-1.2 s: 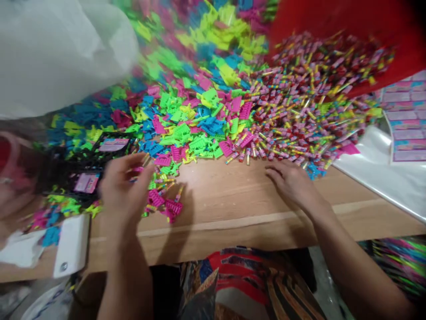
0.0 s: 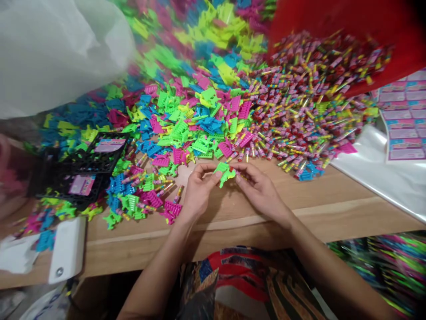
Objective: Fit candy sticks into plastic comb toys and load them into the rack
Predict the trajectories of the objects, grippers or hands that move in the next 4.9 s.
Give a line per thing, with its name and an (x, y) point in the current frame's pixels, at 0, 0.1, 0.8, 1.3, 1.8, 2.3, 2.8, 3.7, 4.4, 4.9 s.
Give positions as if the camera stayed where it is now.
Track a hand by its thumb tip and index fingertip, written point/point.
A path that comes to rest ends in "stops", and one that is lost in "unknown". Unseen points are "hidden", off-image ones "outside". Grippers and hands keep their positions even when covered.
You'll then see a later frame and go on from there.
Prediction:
green plastic comb toy: (224, 172) (224, 173) (217, 175) (218, 177) (221, 179) (216, 178) (217, 178) hidden (95, 194) (95, 194)
green plastic comb toy: (202, 147) (202, 147) (202, 147) (202, 147) (202, 147) (202, 147) (202, 147) (202, 147) (210, 158) (215, 166)
pink wrapped candy stick: (237, 172) (234, 171) (233, 176) (232, 181) (234, 183) (230, 182) (230, 181) hidden hidden hidden
pink wrapped candy stick: hidden hidden hidden hidden hidden hidden hidden hidden (247, 168) (231, 171)
left hand: (224, 171)/(217, 169) (225, 170)/(222, 175) (229, 180)/(217, 173) (229, 181)/(220, 175) (233, 183)/(222, 180) (225, 180)/(219, 180) (225, 179)/(221, 179) unknown
right hand: (234, 175)/(229, 166) (233, 177)/(227, 167) (231, 180)/(227, 174) (234, 182)/(227, 181) (233, 181)/(232, 187) (232, 181)/(227, 185) (232, 182)/(227, 186) (246, 158)/(242, 157) (246, 175)/(242, 161) (229, 173)/(221, 169)

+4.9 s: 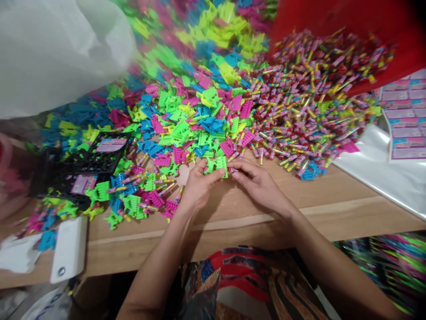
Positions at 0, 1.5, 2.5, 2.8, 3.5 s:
pink plastic comb toy: (227, 148) (227, 148) (220, 158) (217, 165) (218, 173)
pink wrapped candy stick: hidden hidden (234, 163) (231, 172) (230, 171)
left hand: (229, 169)/(217, 161) (178, 160)/(171, 153) (230, 165)/(222, 157) (232, 174)/(221, 152) (227, 170)/(221, 165)
right hand: (231, 173)/(223, 168) (241, 162)/(234, 162) (232, 167)/(228, 163) (231, 173)/(222, 171) (230, 174)/(224, 170)

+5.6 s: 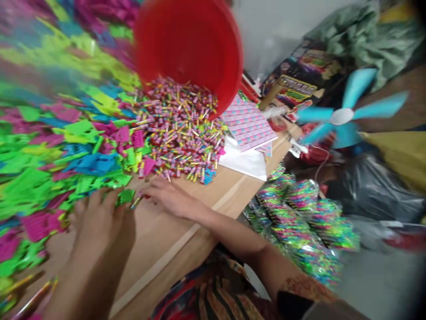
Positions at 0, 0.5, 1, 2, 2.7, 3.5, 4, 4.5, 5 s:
green plastic comb toy: hidden hidden (122, 209) (104, 227) (108, 235) hidden hidden hidden hidden
green plastic comb toy: hidden (107, 226) (107, 226) (107, 226) (107, 226) (107, 226) (110, 229) (93, 234) (95, 242)
pink wrapped candy stick: (136, 202) (136, 194) (134, 199) (127, 215) (128, 227) hidden hidden hidden hidden
pink wrapped candy stick: hidden hidden hidden (121, 206) (121, 206) (134, 203) (142, 199) (122, 226) (119, 231)
right hand: (146, 196)/(140, 199) (129, 201)/(132, 197) (137, 211)/(133, 210) (128, 216)/(121, 216) (127, 226)/(128, 226) (139, 199)/(132, 201) (145, 204)/(144, 205) (123, 228)/(116, 224) (120, 230)/(118, 228)

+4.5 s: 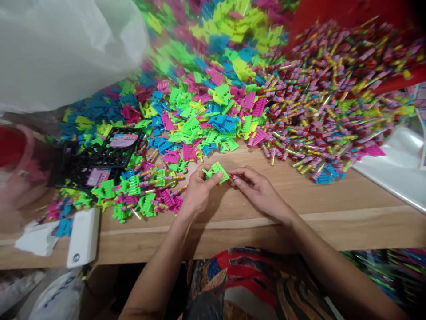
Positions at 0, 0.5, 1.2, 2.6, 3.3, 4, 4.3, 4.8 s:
green plastic comb toy: (217, 172) (220, 178) (163, 172) hidden hidden hidden hidden hidden
pink plastic comb toy: hidden hidden hidden (213, 162) (226, 172) (227, 178) stops
pink wrapped candy stick: (234, 178) (234, 180) (190, 172) hidden hidden hidden hidden hidden
pink wrapped candy stick: hidden hidden hidden (252, 167) (243, 170) (241, 174) (242, 179) (240, 183)
left hand: (224, 174)/(215, 172) (231, 177)/(223, 171) (181, 174)/(168, 162) (215, 165)/(220, 161) (236, 175)/(227, 165) (234, 178)/(224, 169) (237, 178)/(228, 173) (236, 180)/(229, 180)
right hand: (234, 180)/(228, 174) (235, 180)/(230, 178) (259, 172)/(250, 164) (254, 171)/(247, 164) (237, 175)/(237, 167) (239, 178)/(236, 172) (238, 182)/(236, 176) (239, 185)/(236, 187)

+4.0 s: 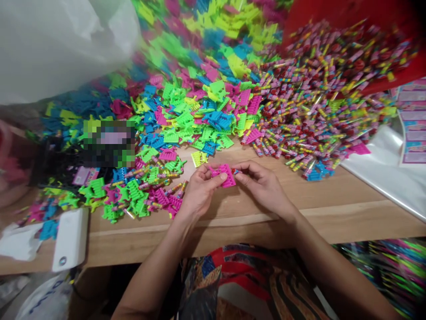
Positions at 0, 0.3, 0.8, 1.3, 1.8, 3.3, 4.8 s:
yellow plastic comb toy: (200, 158) (200, 158) (200, 158) (200, 158) hidden (213, 175) (119, 178)
pink wrapped candy stick: (237, 172) (237, 176) (236, 181) hidden hidden hidden hidden
pink wrapped candy stick: hidden hidden hidden hidden (248, 171) (227, 178) hidden
left hand: (230, 175)/(219, 167) (232, 175)/(223, 170) (231, 178)/(225, 178) unknown
right hand: (235, 175)/(231, 170) (234, 180)/(232, 174) (234, 183)/(231, 185) (260, 154)/(252, 153) (248, 170)/(244, 171) (228, 181)/(223, 178) (245, 159)/(237, 158)

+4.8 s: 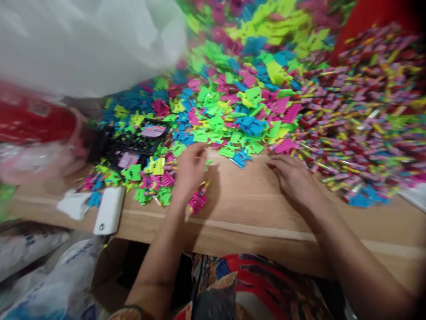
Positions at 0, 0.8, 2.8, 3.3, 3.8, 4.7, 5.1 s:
green plastic comb toy: (228, 151) (228, 151) hidden (187, 179) stops
blue plastic comb toy: (241, 158) (241, 158) (241, 158) (250, 165) (249, 170) (250, 171) (255, 176)
pink wrapped candy stick: hidden hidden hidden hidden (288, 157) (267, 175) (270, 181)
left hand: (206, 153)/(208, 146) (218, 159)/(224, 151) unknown
right hand: (275, 168)/(265, 165) (261, 179)/(256, 178) (281, 173)/(273, 167) (300, 172)/(291, 171) (283, 167)/(278, 169) (269, 175)/(263, 173) (273, 178)/(265, 179)

